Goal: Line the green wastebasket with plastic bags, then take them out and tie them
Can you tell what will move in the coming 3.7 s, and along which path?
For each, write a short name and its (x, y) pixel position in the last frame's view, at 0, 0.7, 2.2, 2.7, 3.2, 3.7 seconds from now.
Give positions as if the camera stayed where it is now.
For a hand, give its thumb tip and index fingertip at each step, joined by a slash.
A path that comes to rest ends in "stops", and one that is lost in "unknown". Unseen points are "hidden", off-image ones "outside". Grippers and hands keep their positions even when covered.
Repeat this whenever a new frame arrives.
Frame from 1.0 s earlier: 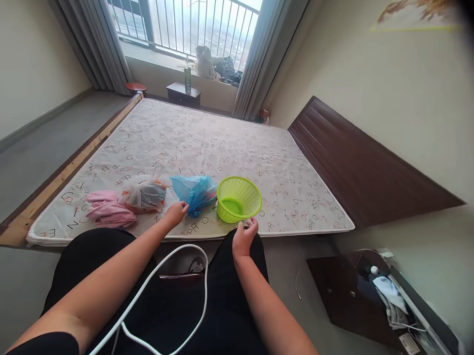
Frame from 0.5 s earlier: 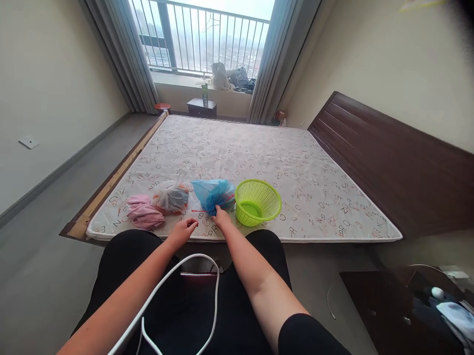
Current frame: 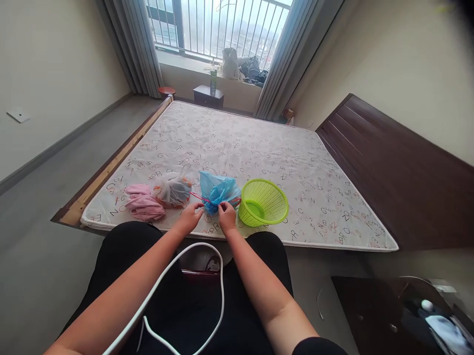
blue drawstring bag: (218, 191) (215, 205) (206, 208) (211, 208) (207, 208) (205, 209)
right hand: (220, 205)/(218, 206) (210, 208)/(210, 204) (215, 209)/(218, 209) (231, 199)/(231, 201) (246, 196)/(245, 197) (220, 208)/(222, 194)

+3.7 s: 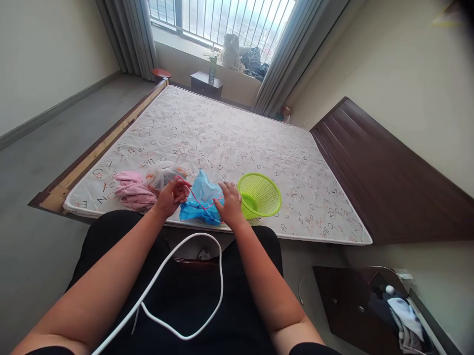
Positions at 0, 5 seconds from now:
blue drawstring bag: (201, 200) (225, 180)
left hand: (179, 176)/(186, 184) (168, 181)/(166, 180)
right hand: (216, 200)/(219, 186) (204, 221)/(198, 206)

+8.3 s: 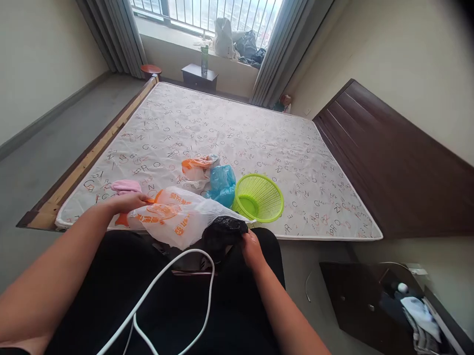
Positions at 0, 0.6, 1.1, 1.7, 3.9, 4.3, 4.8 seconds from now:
blue drawstring bag: (221, 184) (221, 184) (221, 184) (221, 184) (270, 207) (275, 188) (258, 197)
large white bag with orange print: (178, 216) (179, 194) (181, 205) (189, 200) (200, 194) stops
black plastic bag: (223, 235) (214, 144) (159, 174) (161, 168) stops
left hand: (153, 199)/(150, 196) (184, 210)/(184, 206) (177, 222)/(185, 216) (180, 203)/(181, 203) (270, 198)/(273, 185) (259, 179)/(261, 169) (240, 194)/(242, 188)
right hand: (238, 230)/(230, 230) (227, 144)/(224, 138) (173, 177)/(173, 178) (222, 218)/(218, 216) (292, 216)/(293, 220) (295, 219)/(292, 224) (279, 212)/(280, 207)

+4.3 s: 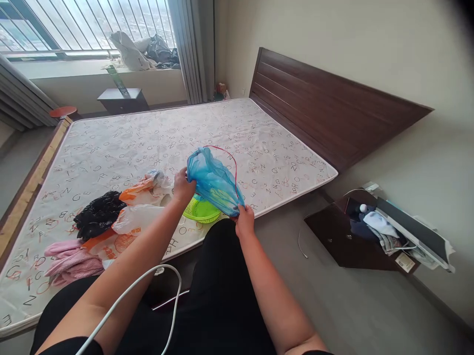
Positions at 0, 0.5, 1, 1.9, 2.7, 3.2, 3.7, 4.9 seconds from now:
blue drawstring bag: (213, 181) (203, 197) (204, 205) (198, 216) (195, 207) (196, 214) (196, 209) (193, 213)
left hand: (192, 181)/(190, 171) (181, 204)/(182, 197) (175, 209)/(173, 208) (168, 222)/(164, 225) (168, 200)/(167, 198) (174, 203)/(172, 204) (174, 208)/(170, 206) (211, 217)/(208, 214)
right hand: (238, 202)/(240, 208) (227, 202)/(229, 196) (236, 195)/(238, 195) (225, 205)/(227, 202) (220, 186)/(219, 185) (208, 195)/(213, 196) (218, 195)/(219, 198) unknown

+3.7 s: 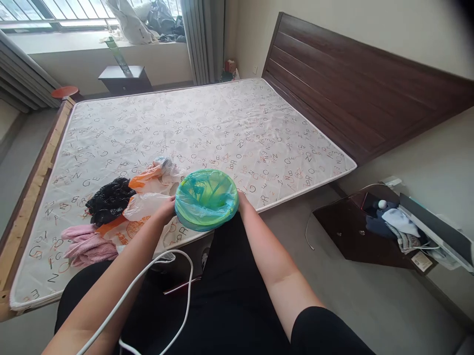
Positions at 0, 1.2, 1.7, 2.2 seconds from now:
green plastic wastebasket: (207, 200) hidden (202, 195) (194, 200)
large white bag with orange print: (142, 212) (142, 212) (142, 212) (131, 222)
black plastic bag: (110, 201) (110, 201) (112, 196) (96, 201)
left hand: (183, 197)/(179, 196) (221, 207)/(217, 204) (134, 198)/(120, 188) (89, 218)/(61, 219)

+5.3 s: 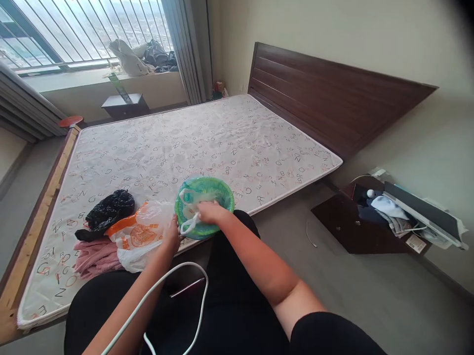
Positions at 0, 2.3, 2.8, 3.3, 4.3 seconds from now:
green plastic wastebasket: hidden (198, 221) (194, 237) (190, 226) (190, 226)
blue drawstring bag: (205, 200) (197, 217) (195, 229) (197, 224) (191, 206)
small crumpled white and orange bag: (194, 212) (189, 226) (189, 226) (189, 226) (173, 214)
right hand: (198, 212)/(196, 207) (212, 202)/(212, 203) (208, 217)/(208, 216) unknown

